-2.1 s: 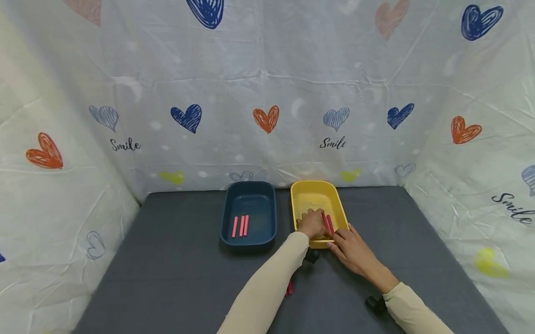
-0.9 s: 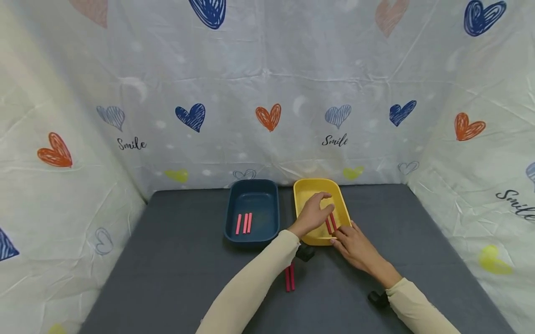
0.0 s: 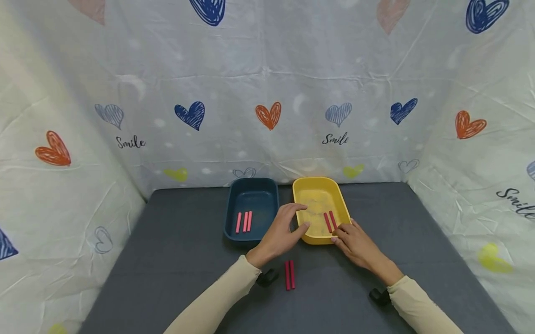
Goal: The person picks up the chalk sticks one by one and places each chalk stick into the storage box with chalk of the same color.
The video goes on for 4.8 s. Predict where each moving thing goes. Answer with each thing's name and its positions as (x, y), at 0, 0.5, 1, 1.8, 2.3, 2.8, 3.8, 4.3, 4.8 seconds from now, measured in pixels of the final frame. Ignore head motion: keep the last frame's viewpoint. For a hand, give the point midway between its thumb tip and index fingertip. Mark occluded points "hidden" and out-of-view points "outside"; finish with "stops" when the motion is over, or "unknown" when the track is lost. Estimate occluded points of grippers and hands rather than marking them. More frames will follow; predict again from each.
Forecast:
dark pink chalk stick: (288, 275) (288, 275) (288, 275) (288, 275) (288, 275) (288, 275) (285, 273) (286, 265) (289, 256)
left hand: (291, 215) (277, 229) (278, 241) (275, 261) (273, 267) (273, 270) (271, 272) (272, 264) (275, 254)

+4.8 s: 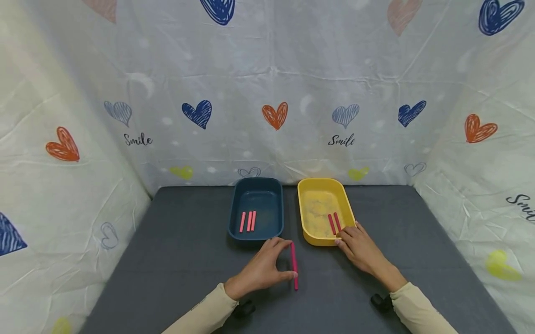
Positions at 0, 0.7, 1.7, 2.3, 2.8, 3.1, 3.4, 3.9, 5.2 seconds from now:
dark pink chalk stick: (293, 257) (304, 232) (322, 210) (326, 211) (328, 216) (328, 218) (312, 224) stops
left hand: (279, 254) (288, 231) (305, 210) (309, 211) (309, 215) (310, 217) (309, 216) (305, 208) (293, 238)

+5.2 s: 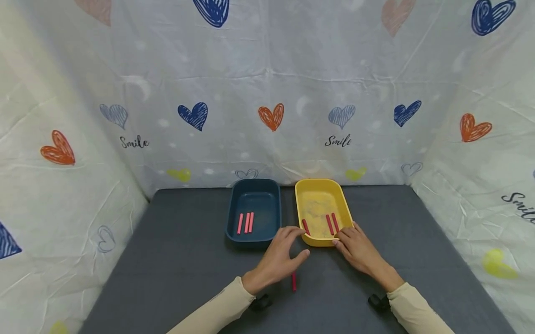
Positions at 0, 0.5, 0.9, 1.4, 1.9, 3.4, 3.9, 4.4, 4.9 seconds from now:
dark pink chalk stick: (294, 280) (294, 280) (294, 280) (294, 280) (294, 280) (291, 265) (295, 261) (297, 244) (309, 227)
left hand: (291, 239) (281, 252) (276, 265) (278, 269) (278, 273) (276, 263) (280, 258) (282, 242) (294, 227)

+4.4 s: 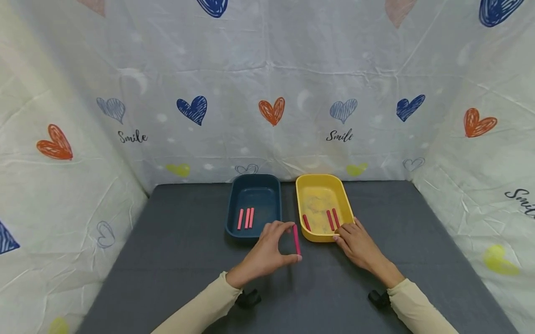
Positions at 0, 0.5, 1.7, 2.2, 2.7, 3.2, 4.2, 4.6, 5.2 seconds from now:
dark pink chalk stick: (297, 240) (310, 223) (319, 208) (322, 209) (324, 215) (323, 220) stops
left hand: (282, 238) (294, 223) (303, 208) (306, 208) (308, 214) (309, 213) (306, 211) (302, 218) (295, 229)

